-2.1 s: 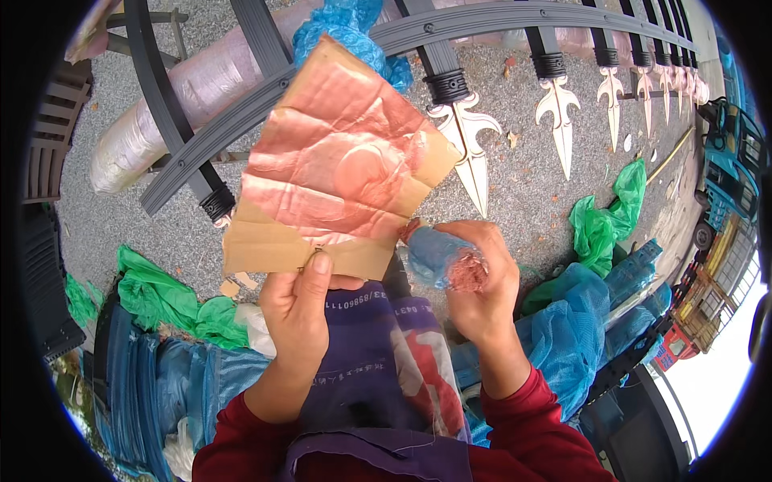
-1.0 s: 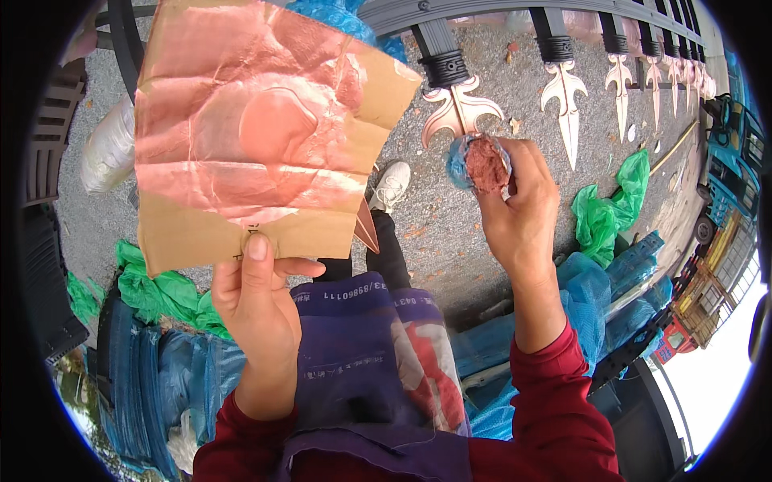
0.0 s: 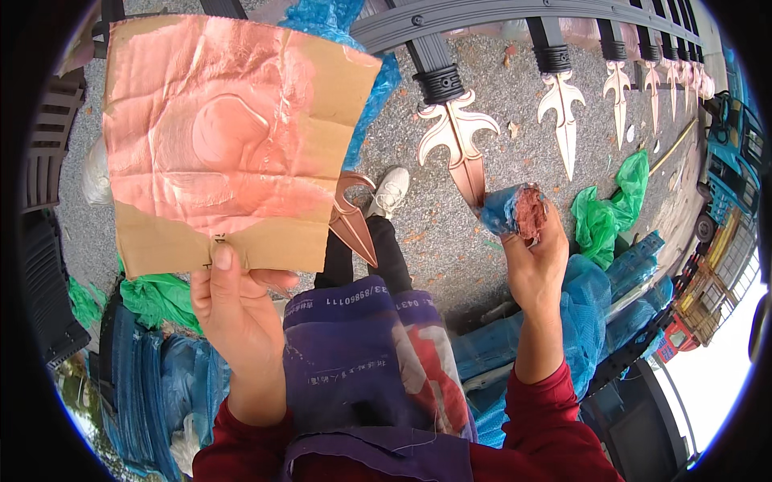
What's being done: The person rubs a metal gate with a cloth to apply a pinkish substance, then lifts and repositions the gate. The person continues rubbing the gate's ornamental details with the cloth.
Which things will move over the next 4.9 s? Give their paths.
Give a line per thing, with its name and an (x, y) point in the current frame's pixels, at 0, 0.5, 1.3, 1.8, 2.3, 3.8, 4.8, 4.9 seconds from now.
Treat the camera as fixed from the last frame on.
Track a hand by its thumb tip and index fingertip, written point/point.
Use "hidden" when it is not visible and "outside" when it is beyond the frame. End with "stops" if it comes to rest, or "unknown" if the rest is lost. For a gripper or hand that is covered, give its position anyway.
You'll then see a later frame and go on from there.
cardboard palette with pink paint: (229, 145) (242, 135) (248, 135) (387, 167) (273, 148) (276, 97) (248, 154) (234, 153)
cloth applicator wrapped in blue plastic: (514, 211) (530, 221) (525, 252) (490, 257) (507, 214) (488, 136) (302, 230) (298, 225)
left hand: (217, 249)/(232, 233) (223, 239)/(239, 222) (238, 242)/(252, 225) (374, 262)/(380, 245) (271, 258)/(278, 238) (255, 218)/(269, 200) (220, 243)/(237, 231) (212, 243)/(229, 233)
right hand: (510, 230)/(518, 207) (518, 236)/(530, 212) (519, 259)/(527, 236) (470, 267)/(489, 229) (493, 224)/(505, 197) (492, 149)/(506, 130) (304, 229)/(303, 192) (297, 229)/(298, 191)

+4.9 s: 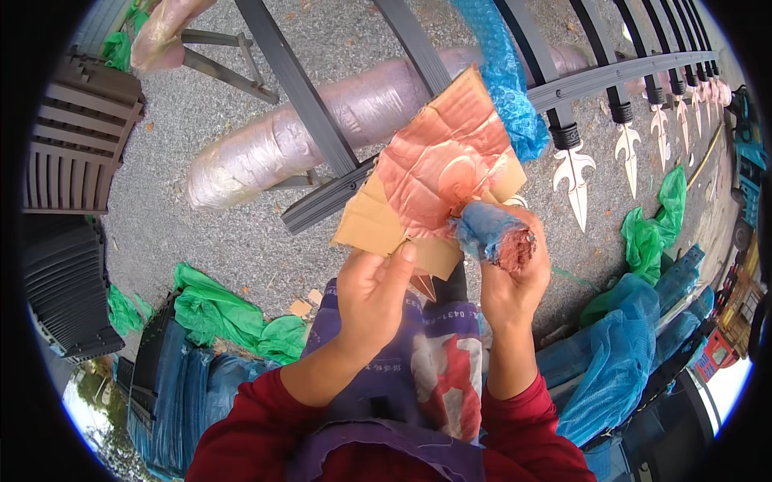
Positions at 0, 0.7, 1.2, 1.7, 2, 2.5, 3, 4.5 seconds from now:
cardboard palette with pink paint: (437, 178) (340, 139) (329, 147) (335, 146) (318, 146) (304, 144) (290, 142) (174, 184)
cloth applicator wrapped in blue plastic: (493, 235) (502, 229) (548, 220) (520, 223) (511, 246) (542, 248) (522, 264) (516, 346)
left hand: (415, 251)/(424, 244) (311, 216)/(320, 201) (307, 222)/(320, 211) (308, 224)/(319, 210) (295, 218)/(306, 203) (277, 213)/(289, 196) (261, 210)/(268, 186) (165, 254)/(178, 239)
right hand: (488, 239)/(497, 210) (504, 236)/(518, 211) (541, 226)/(553, 205) (513, 231)/(525, 209) (499, 249)/(509, 225) (526, 254)/(537, 234) (525, 275)/(535, 257) (507, 356)/(517, 351)

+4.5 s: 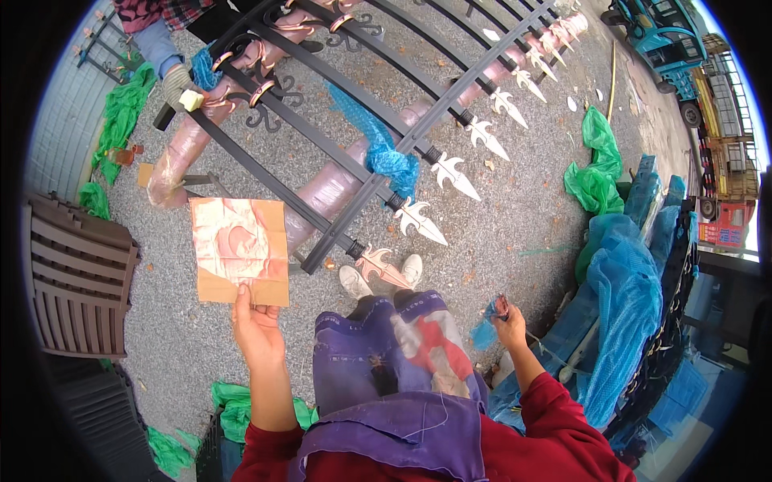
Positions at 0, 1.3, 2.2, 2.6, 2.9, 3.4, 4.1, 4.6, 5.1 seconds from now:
cardboard palette with pink paint: (240, 251) (375, 177) (444, 63) (441, 123) (422, 111) (419, 125) (463, 172) (492, 38) (542, 19)
cloth applicator wrapped in blue plastic: (499, 308) (554, 193) (565, 107) (526, 66) (517, 59) (511, 43) (513, 133) (526, 30) (564, 21)
left hand: (241, 289)/(245, 282) (389, 213)/(386, 210) (463, 98)/(455, 101) (473, 146)/(465, 148) (456, 140)/(452, 136) (468, 164)/(458, 154) (509, 186)/(508, 167) (575, 161)/(566, 152) (595, 157)/(580, 164)
right hand: (496, 318)/(503, 311) (557, 204)/(555, 194) (565, 116)/(562, 111) (534, 75)/(523, 67) (526, 66)/(511, 65) (535, 55)/(495, 62) (531, 135)/(517, 144) (536, 35)/(526, 38) (570, 26)/(563, 26)

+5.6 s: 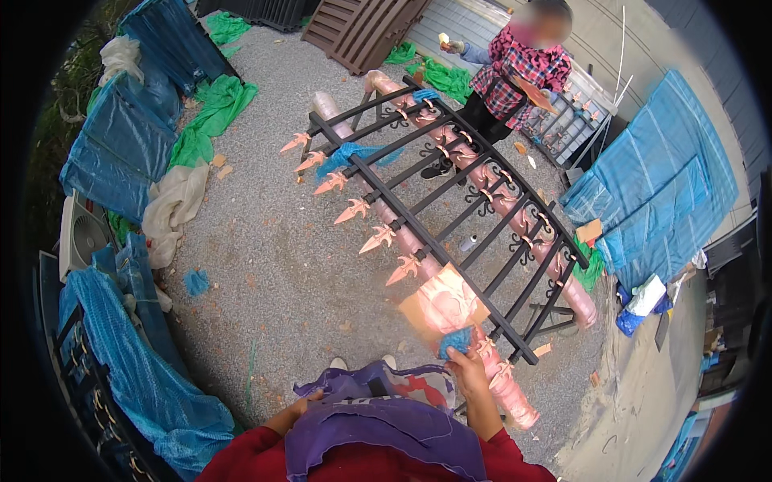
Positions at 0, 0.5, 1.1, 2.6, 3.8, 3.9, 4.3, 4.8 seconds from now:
cardboard palette with pink paint: (444, 306) (473, 345) (564, 383) (569, 411) (593, 374) (592, 375) (579, 365) (600, 331)
cloth applicator wrapped in blue plastic: (455, 343) (483, 376) (560, 407) (567, 435) (595, 395) (596, 395) (605, 381) (615, 347)
left hand: (316, 385)/(326, 394) (336, 370)/(336, 374) (443, 402)/(434, 399) (525, 430)/(523, 427) (579, 395)/(577, 396) (585, 393)/(583, 396) (577, 384)/(576, 387) (601, 345)/(602, 343)
right hand: (452, 349)/(451, 344) (480, 385)/(478, 376) (557, 410)/(557, 406) (566, 437)/(564, 434) (593, 401)/(590, 398) (596, 400)/(592, 396) (604, 387)/(602, 380) (617, 354)/(613, 341)

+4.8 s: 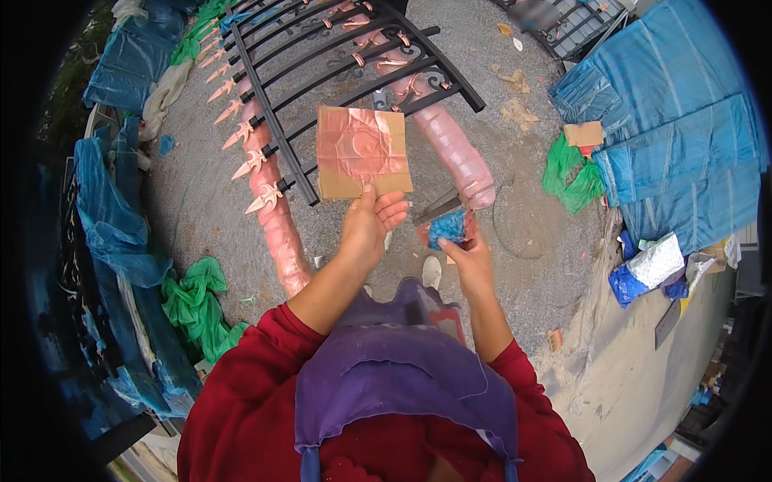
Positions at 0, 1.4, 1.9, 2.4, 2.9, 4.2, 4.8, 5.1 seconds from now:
cardboard palette with pink paint: (363, 152) (253, 189) (208, 200) (198, 208) (195, 198) (199, 237) (210, 268) (213, 277)
cloth applicator wrapped in blue plastic: (448, 229) (319, 222) (268, 207) (258, 216) (256, 210) (263, 240) (274, 264) (276, 267)
left hand: (368, 185)/(389, 192) (275, 213)/(290, 206) (230, 215)/(244, 206) (217, 219)/(233, 212) (209, 212)/(225, 205) (218, 247)/(236, 238) (232, 276)/(243, 271) (235, 284)/(244, 277)
right hand: (442, 241)/(452, 216) (332, 236)/(330, 214) (288, 202)/(278, 182) (362, 142)/(361, 138) (356, 157)/(357, 154) (356, 165)/(350, 158) (362, 156)/(356, 151) (361, 163)/(357, 157)

